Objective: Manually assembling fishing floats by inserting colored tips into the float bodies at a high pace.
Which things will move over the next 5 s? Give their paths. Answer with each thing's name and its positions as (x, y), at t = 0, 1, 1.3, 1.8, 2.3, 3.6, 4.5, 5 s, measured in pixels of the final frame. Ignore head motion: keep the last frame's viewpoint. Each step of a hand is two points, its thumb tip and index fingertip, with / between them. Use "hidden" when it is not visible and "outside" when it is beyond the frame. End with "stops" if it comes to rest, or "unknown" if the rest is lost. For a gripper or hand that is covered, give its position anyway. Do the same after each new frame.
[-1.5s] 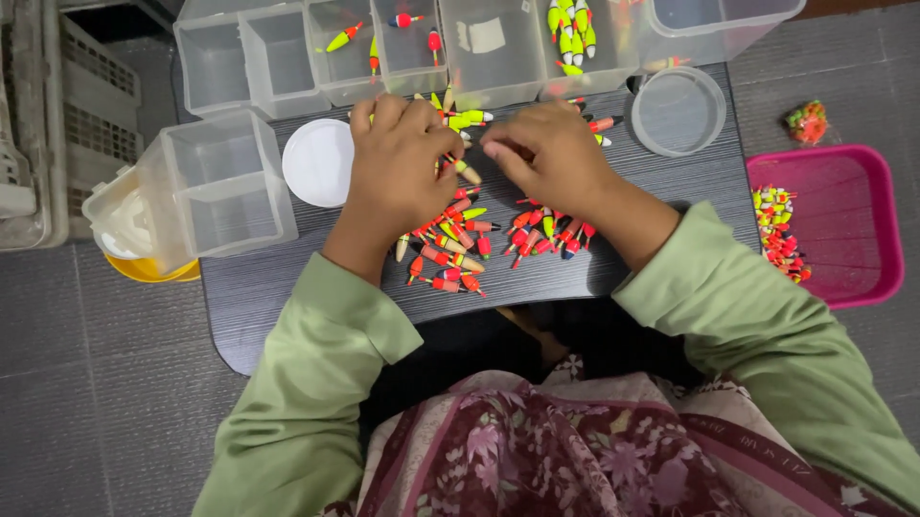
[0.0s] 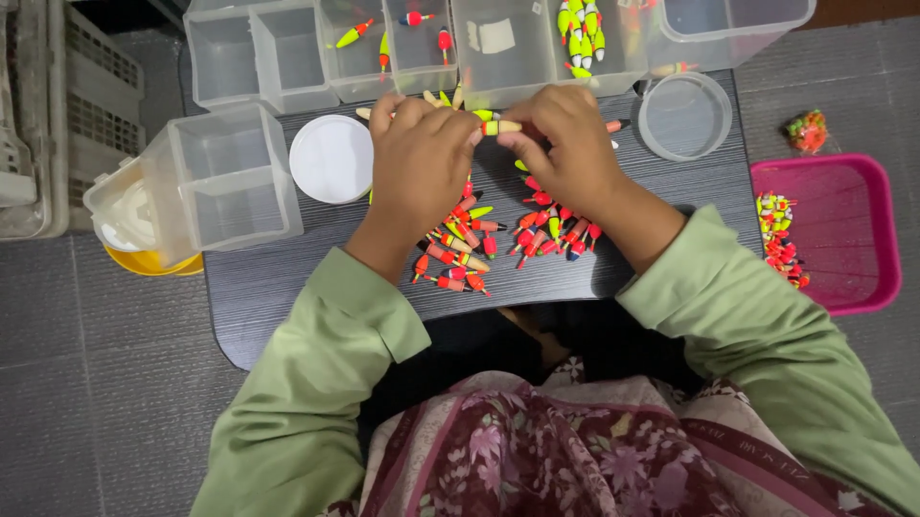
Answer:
wooden float with red and yellow bands: (496, 128) (494, 131) (492, 133) (496, 133) (497, 131) (501, 131) (598, 81) (657, 51)
wooden float with red and yellow bands: hidden hidden hidden hidden hidden hidden (471, 142) (499, 130)
right hand: (501, 135)/(506, 126) (509, 128)/(515, 137) (508, 125)/(507, 128) (506, 131)/(511, 137) (508, 129)/(513, 129) (513, 130)/(519, 129) (545, 93)/(551, 70) (502, 137)/(503, 119)

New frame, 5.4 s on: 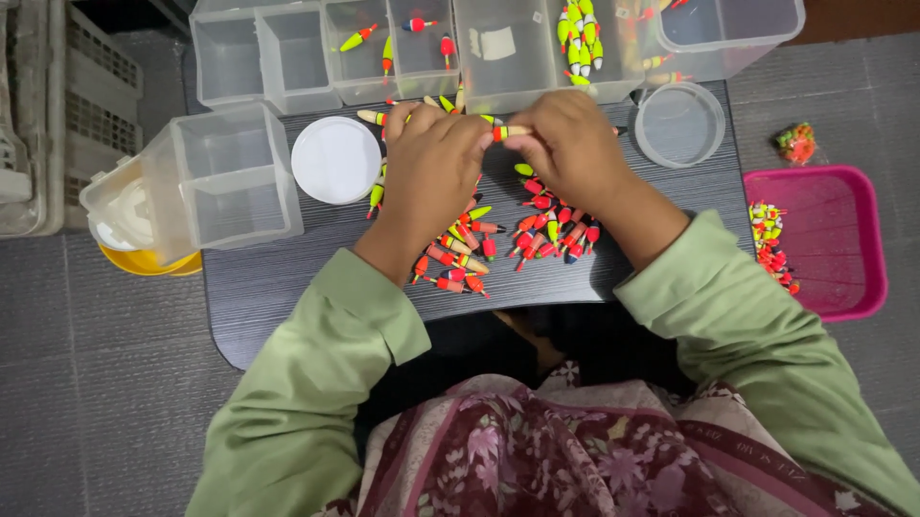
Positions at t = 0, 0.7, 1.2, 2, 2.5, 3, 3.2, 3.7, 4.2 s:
wooden float with red and yellow bands: (503, 132) (498, 130) (499, 133) (499, 131) (500, 135) (497, 131) (499, 132) (501, 138) (672, 4)
left hand: (474, 133)/(477, 150) (472, 136)/(476, 144) (475, 132)/(476, 146) (471, 131)/(475, 146) (471, 132)/(475, 145) (469, 133)/(475, 146) (476, 131)/(477, 148) (490, 140)/(482, 144) (448, 167)/(447, 153)
right hand: (504, 141)/(517, 127) (511, 133)/(516, 124) (510, 135)/(514, 133) (509, 138)/(516, 127) (513, 140)/(514, 133) (501, 148)/(511, 118) (511, 133)/(514, 126) (506, 142)/(517, 134) (674, 15)/(685, 25)

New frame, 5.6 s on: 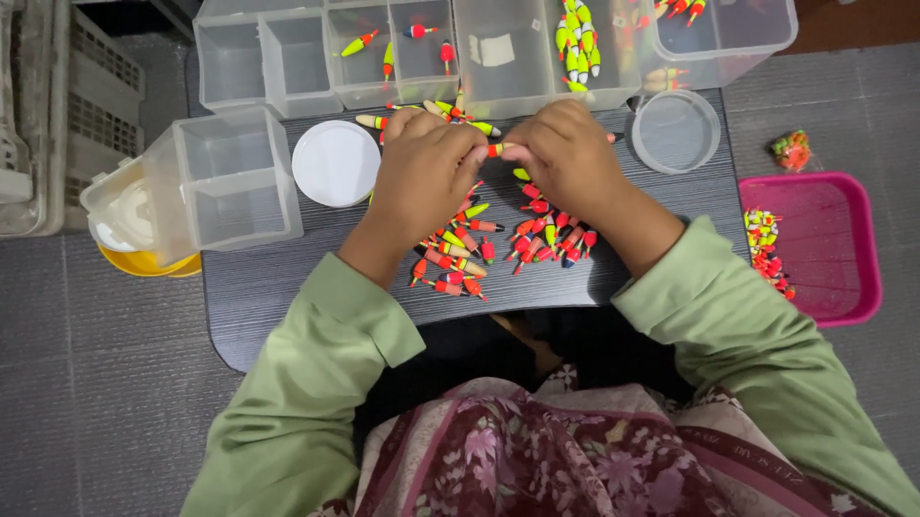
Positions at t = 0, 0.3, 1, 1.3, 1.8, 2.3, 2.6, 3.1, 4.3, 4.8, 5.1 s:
left hand: (477, 147)/(476, 158) (466, 141)/(468, 146) (468, 140)/(470, 147) (470, 142)/(475, 147) (477, 146)/(486, 141) (474, 147)/(480, 142) (479, 148)/(485, 144) (474, 150)/(480, 147) stops
right hand: (503, 153)/(510, 144) (504, 145)/(506, 128) (507, 143)/(510, 123) (511, 145)/(526, 148) (506, 149)/(509, 133) (501, 149)/(508, 120) (506, 147)/(509, 135) (505, 150)/(505, 126) (507, 153)/(514, 141) (504, 153)/(509, 128) (504, 150)/(512, 141)

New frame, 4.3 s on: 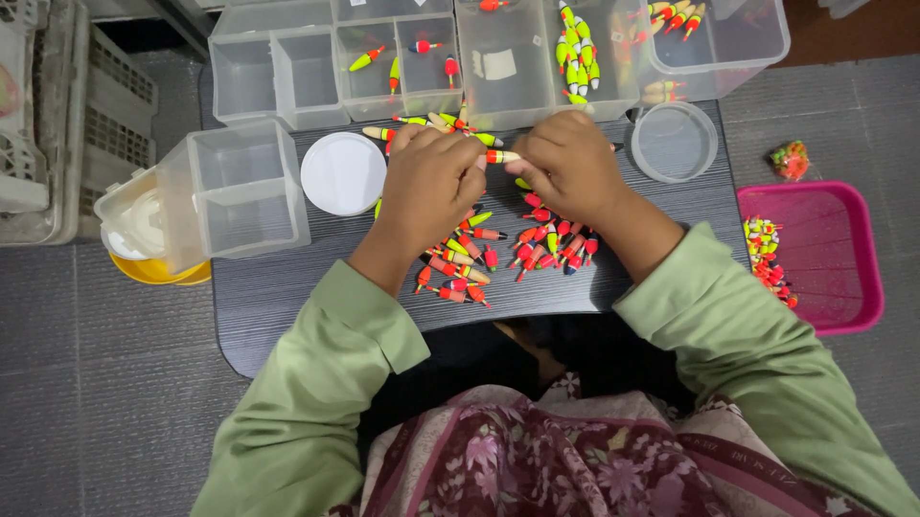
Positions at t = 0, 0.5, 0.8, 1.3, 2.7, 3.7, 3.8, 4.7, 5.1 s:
left hand: (476, 163)/(483, 160) (480, 159)/(485, 159) (483, 161)/(487, 163) (479, 143)/(481, 125) (474, 150)/(466, 146) (493, 159)/(485, 138) (485, 148)/(481, 136) (493, 158)/(484, 140) (491, 157)/(480, 144)
right hand: (509, 164)/(516, 152) (506, 164)/(511, 140) (506, 161)/(514, 152) (678, 29)/(698, 31) (495, 152)/(493, 143) (504, 149)/(500, 160) stops

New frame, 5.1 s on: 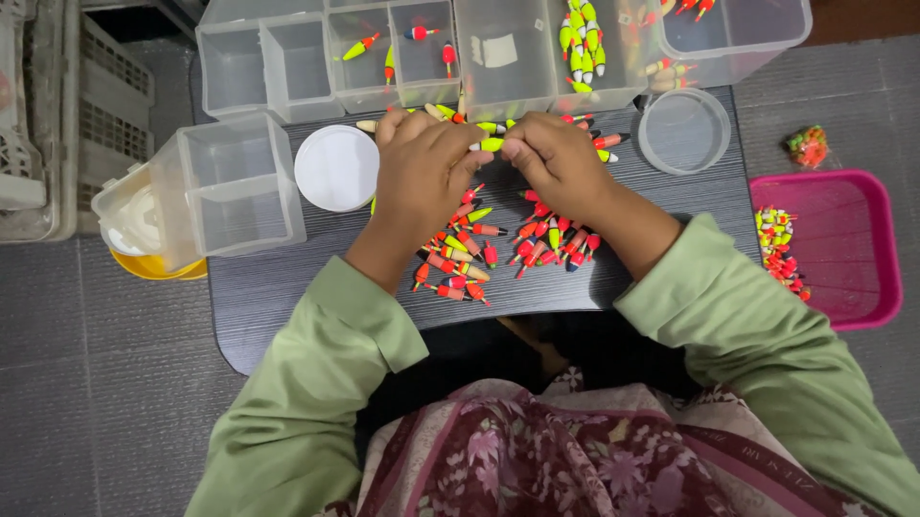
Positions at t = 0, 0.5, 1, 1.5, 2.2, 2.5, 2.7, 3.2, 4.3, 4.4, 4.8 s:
neon yellow float with white end: (489, 145) (489, 147) (489, 145) (491, 146) (493, 145) (494, 145) (490, 147) (494, 144) (495, 144) (501, 128) (586, 13)
left hand: (492, 151)/(480, 137) (495, 156)/(484, 136) (496, 153)/(484, 133) (493, 151)/(485, 130) (493, 152)/(488, 131) (492, 148)/(482, 139) (497, 155)/(486, 136) (492, 151)/(486, 132) (493, 148)/(491, 129) (489, 142)/(486, 113) (470, 164)/(479, 147)
right hand: (509, 142)/(505, 153) (509, 143)/(508, 156) (511, 142)/(508, 153) (511, 143)/(506, 152) (512, 140)/(510, 151) (511, 143)/(509, 153) (512, 142)/(510, 154) (512, 142)/(507, 151) (509, 144)/(509, 155) (518, 129)/(518, 140) (540, 110)/(541, 114)

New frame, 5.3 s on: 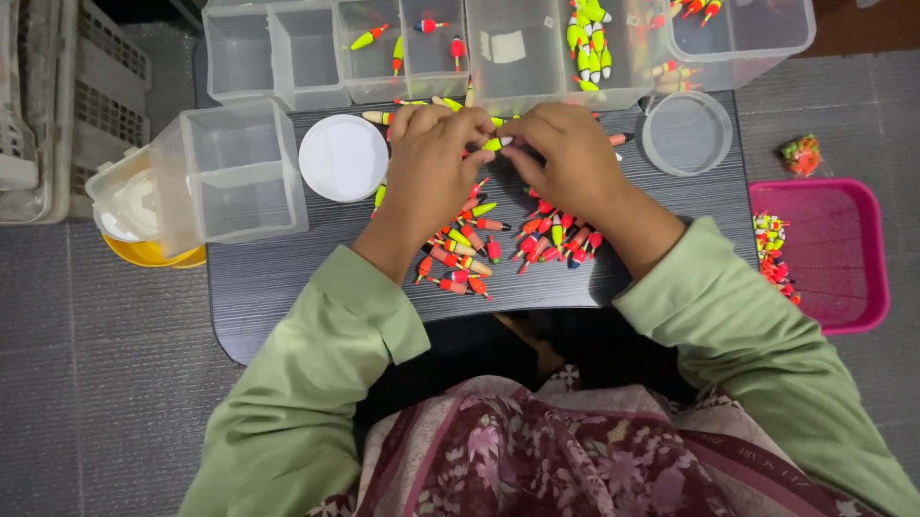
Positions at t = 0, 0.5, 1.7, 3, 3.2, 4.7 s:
left hand: (484, 154)/(489, 127) (485, 138)/(488, 133) stops
right hand: (506, 147)/(499, 128) (509, 140)/(510, 125) (505, 145)/(512, 122) (510, 138)/(514, 132) (508, 146)/(516, 120) (507, 142)/(514, 119)

